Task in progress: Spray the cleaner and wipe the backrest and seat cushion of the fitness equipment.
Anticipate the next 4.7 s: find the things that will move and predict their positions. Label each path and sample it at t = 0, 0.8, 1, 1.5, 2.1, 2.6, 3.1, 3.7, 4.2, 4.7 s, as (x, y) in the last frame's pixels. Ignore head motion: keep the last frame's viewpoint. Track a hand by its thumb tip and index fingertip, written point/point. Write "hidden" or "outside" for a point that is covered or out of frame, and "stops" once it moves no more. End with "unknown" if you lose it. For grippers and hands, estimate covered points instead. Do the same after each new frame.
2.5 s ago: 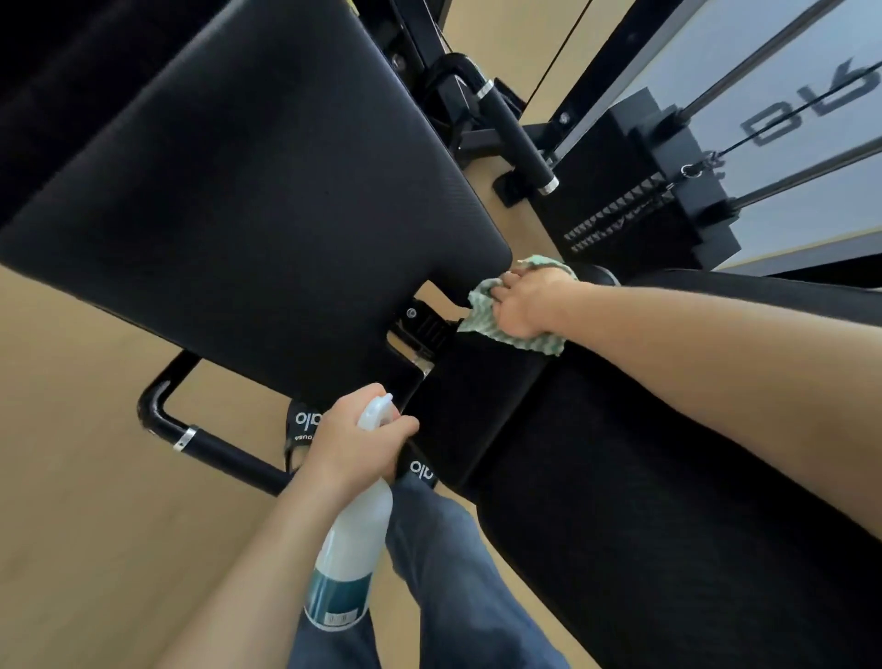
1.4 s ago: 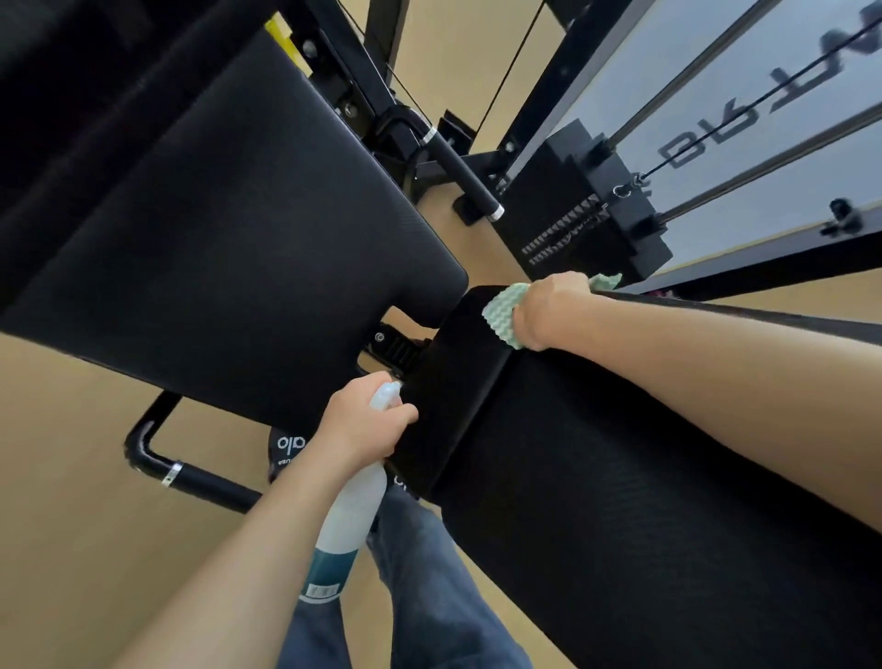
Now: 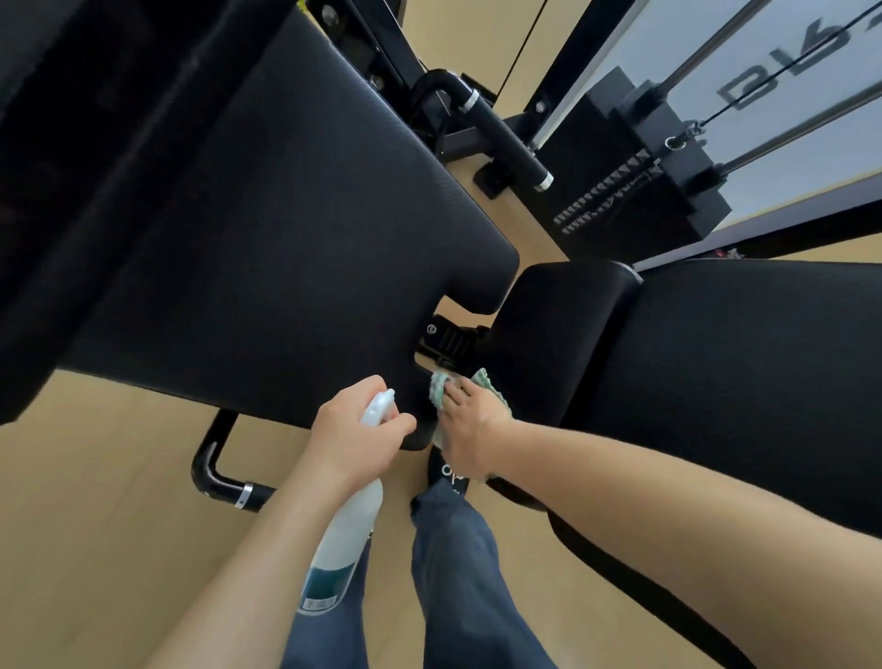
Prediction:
white spray bottle with teal label: (347, 521) (410, 517) (408, 523) (381, 542) outside outside outside (186, 650) (170, 570) (200, 528)
green and white zigzag cloth: (463, 388) (575, 281) (590, 290) (571, 274) (489, 468) (383, 571) (434, 567) (278, 516) (258, 488) (267, 511)
left hand: (402, 415)/(378, 424) (453, 409)/(430, 422) (456, 409)/(430, 423) (421, 434)/(400, 446) (303, 574)/(278, 595) (221, 620)/(191, 635) (266, 604)/(242, 617) (214, 544)/(202, 550) (221, 504)/(233, 470) (236, 495)/(227, 485)
right hand: (446, 445)/(442, 399) (583, 284)/(600, 265) (596, 276)/(636, 241) (519, 301)/(534, 269) (450, 452)/(463, 474) (417, 569)/(396, 538) (444, 568)/(440, 539) (250, 529)/(236, 509) (259, 517)/(266, 496) (284, 534)/(268, 494)

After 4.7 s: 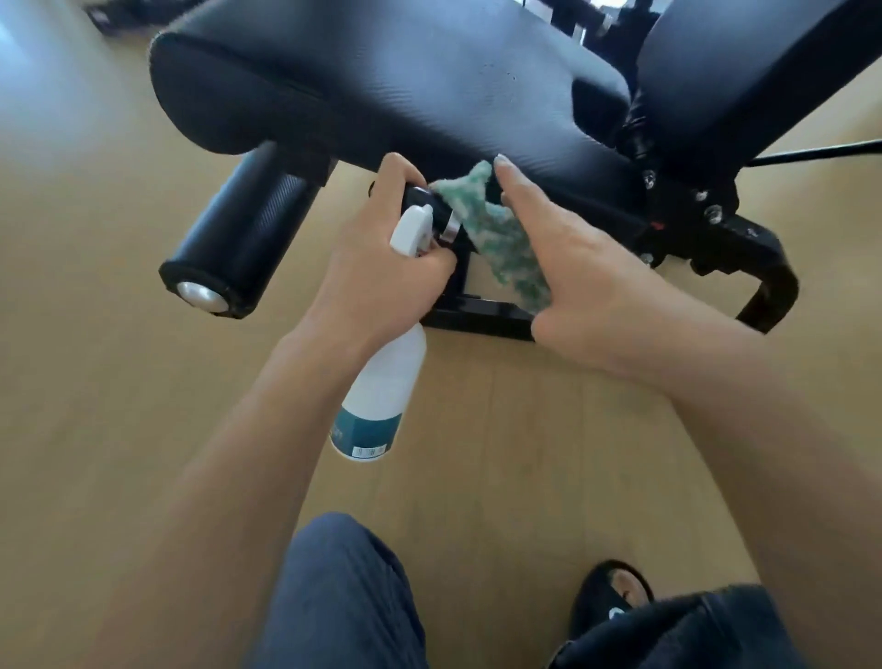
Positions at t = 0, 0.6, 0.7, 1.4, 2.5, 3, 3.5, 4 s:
white spray bottle with teal label: (386, 366) (377, 363) (377, 361) (357, 362) (359, 365) stops
green and white zigzag cloth: (498, 237) (502, 260) (517, 286) (492, 276) (511, 228) (466, 226) (573, 294) (455, 214)
left hand: (438, 245)/(425, 206) (425, 248)/(423, 209) (427, 249)/(426, 211) (416, 255)/(422, 212) (423, 252)/(427, 203) (428, 255)/(424, 203) stops
right hand: (529, 312)/(499, 162) (474, 265)/(500, 239) (474, 282)/(483, 266) (449, 273)/(458, 256) (549, 239)/(541, 241) (478, 238)/(482, 221) (550, 292)/(546, 273) (488, 248)/(478, 223)

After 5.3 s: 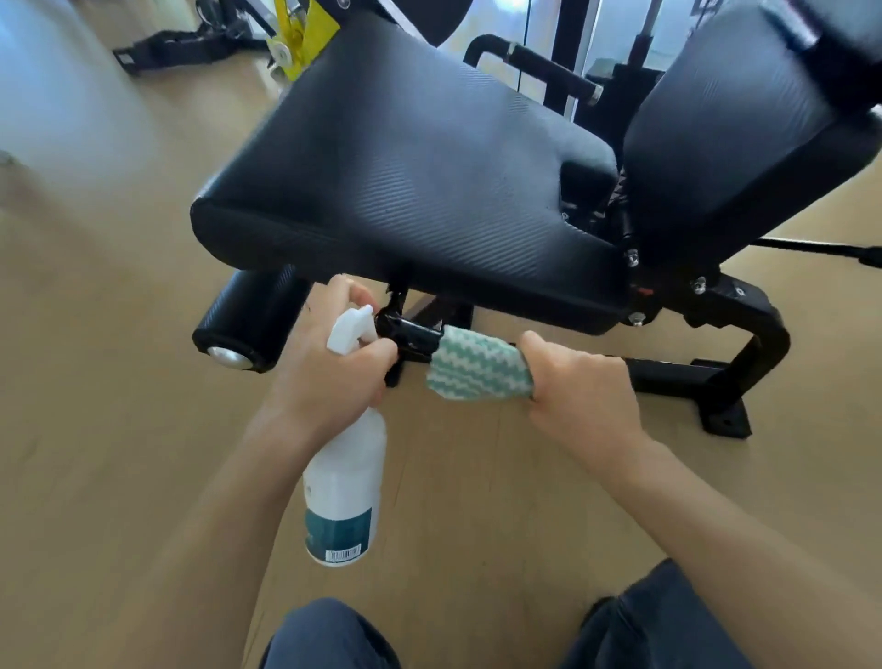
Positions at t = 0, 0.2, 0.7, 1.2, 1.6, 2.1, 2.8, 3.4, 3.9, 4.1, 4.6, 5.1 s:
white spray bottle with teal label: (346, 458) (330, 472) outside outside outside outside (501, 61) (493, 74) (493, 70) (494, 70) (493, 80) (495, 70)
green and white zigzag cloth: (482, 367) (568, 395) outside outside outside outside (541, 29) (513, 48) (503, 68) (555, 76) (580, 74) (506, 68)
left hand: (375, 348)/(374, 320) (404, 338)/(398, 319) outside outside outside outside (527, 49)/(511, 55) (509, 67)/(510, 69) (508, 71)/(511, 67) (510, 66)/(511, 73) (505, 77)/(508, 81) (509, 71)/(512, 72)
right hand: (525, 385)/(534, 368) (603, 412)/(609, 395) outside/(818, 10) outside outside outside (537, 34)/(515, 32) (529, 58)/(506, 37) (493, 67)/(501, 66) (530, 77)/(535, 72) (521, 89)/(524, 76) (513, 80)/(502, 58)

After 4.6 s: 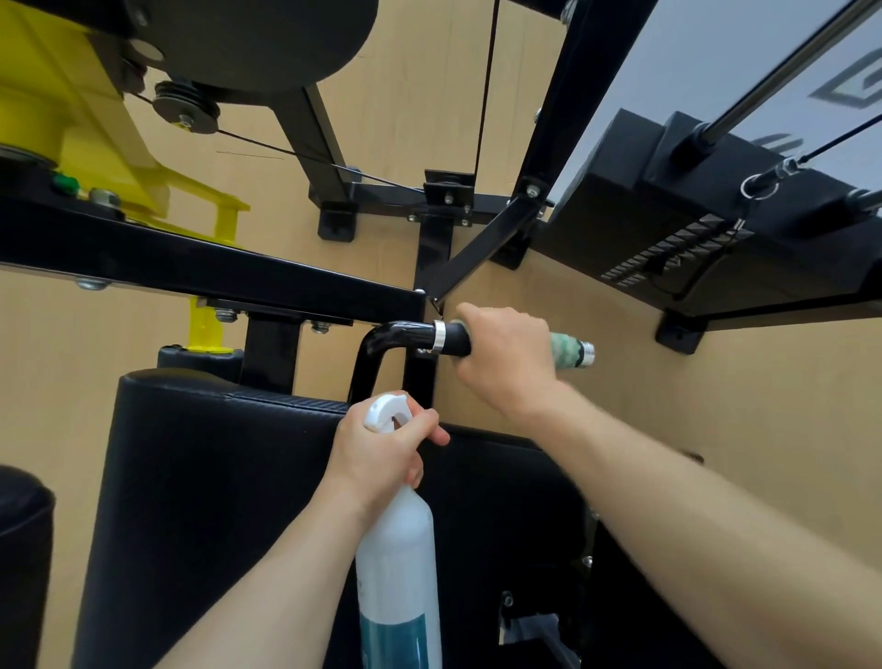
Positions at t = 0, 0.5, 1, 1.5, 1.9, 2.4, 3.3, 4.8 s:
white spray bottle with teal label: (397, 552) (399, 551) (401, 553) (397, 549) (397, 551) (398, 560) outside outside
green and white zigzag cloth: (560, 350) (435, 348) (543, 346) (424, 369) (434, 318) (564, 351) (650, 619) outside
left hand: (429, 415)/(433, 438) (434, 413)/(437, 440) (439, 407)/(442, 434) (423, 420)/(432, 442) (419, 421)/(429, 437) (424, 422)/(428, 431) (440, 664)/outside outside
right hand: (465, 348)/(467, 340) (447, 373)/(427, 330) (535, 353)/(543, 343) (395, 361)/(394, 350) (367, 337)/(360, 343) (576, 372)/(590, 358) (631, 609)/(643, 580) outside

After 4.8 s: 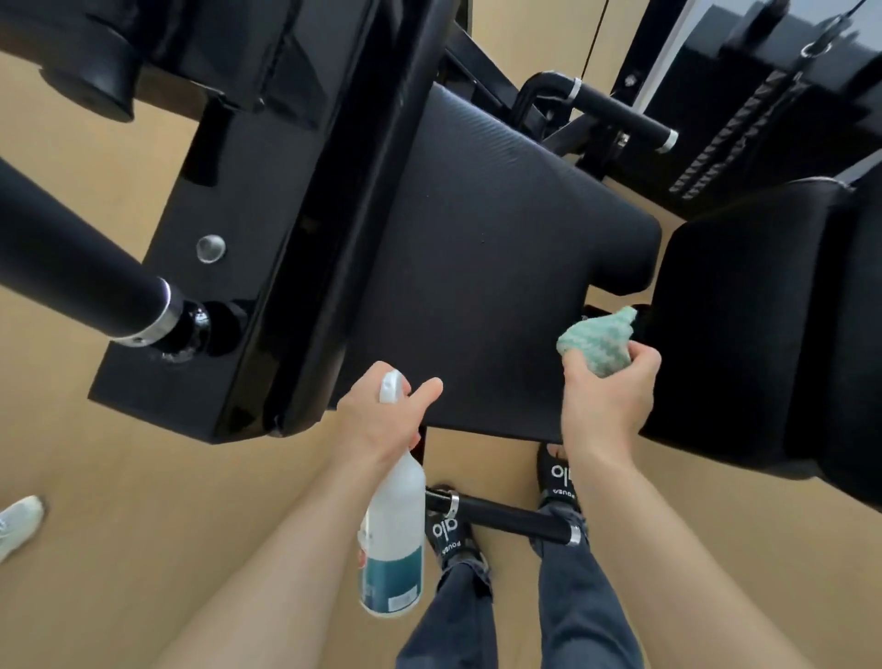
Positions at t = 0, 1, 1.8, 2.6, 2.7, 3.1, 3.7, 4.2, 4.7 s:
white spray bottle with teal label: (393, 510) (382, 453) (425, 379) (431, 362) (431, 361) (432, 362) (432, 362) (439, 358) (443, 355)
green and white zigzag cloth: (599, 342) (519, 241) (564, 234) (618, 228) (592, 223) (632, 215) (566, 174) (499, 150) (436, 104)
left hand: (431, 379)/(402, 401) (419, 350)/(408, 366) (475, 306)/(471, 310) (479, 305)/(475, 311) (478, 305)/(475, 311) (476, 307)/(473, 313) (474, 309)/(465, 317) (480, 306)/(477, 307) (478, 305)/(477, 305)
right hand: (583, 349)/(621, 341) (495, 240)/(531, 207) (538, 237)/(572, 208) (600, 228)/(645, 235) (567, 220)/(610, 217) (639, 212)/(663, 219) (555, 200)/(566, 165) (485, 178)/(477, 147) (407, 118)/(386, 99)

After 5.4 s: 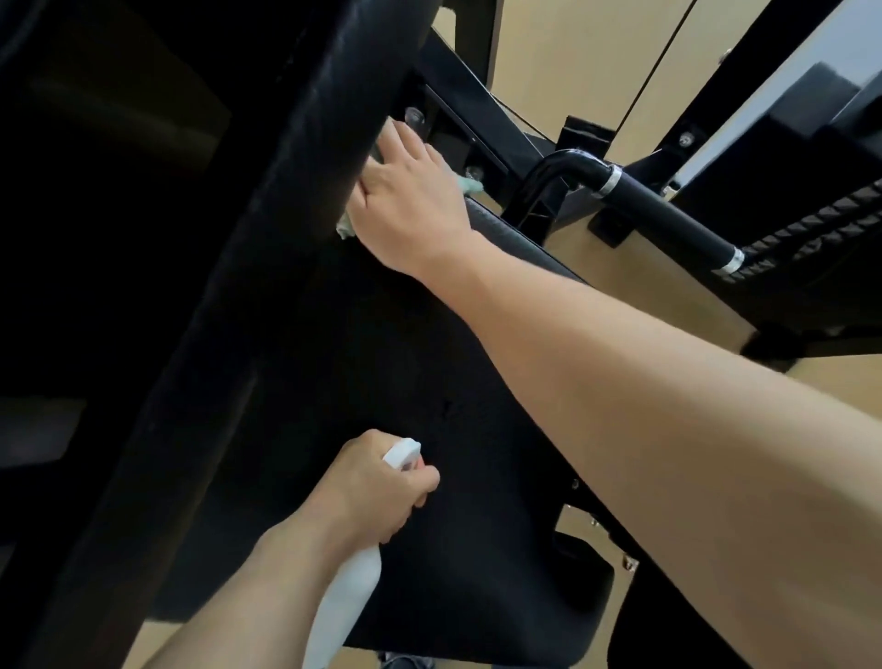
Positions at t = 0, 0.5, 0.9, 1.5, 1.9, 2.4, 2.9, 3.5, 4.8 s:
white spray bottle with teal label: (345, 582) (348, 585) (362, 606) outside outside outside outside outside outside
green and white zigzag cloth: (405, 193) (452, 211) (429, 367) (313, 387) (347, 354) (181, 583) (243, 545) (159, 562) (418, 405)
left hand: (422, 479)/(414, 498) (424, 478)/(413, 498) (440, 500)/(415, 513) (278, 596)/(262, 625) (274, 618)/(257, 647) outside outside outside (353, 598)/(325, 614)
right hand: (351, 160)/(340, 125) (412, 228)/(437, 172) (428, 434)/(400, 380) (263, 468)/(237, 411) (298, 394)/(299, 329) (172, 663)/(144, 605) (320, 600)/(205, 592) (155, 599)/(148, 523) (389, 421)/(401, 359)

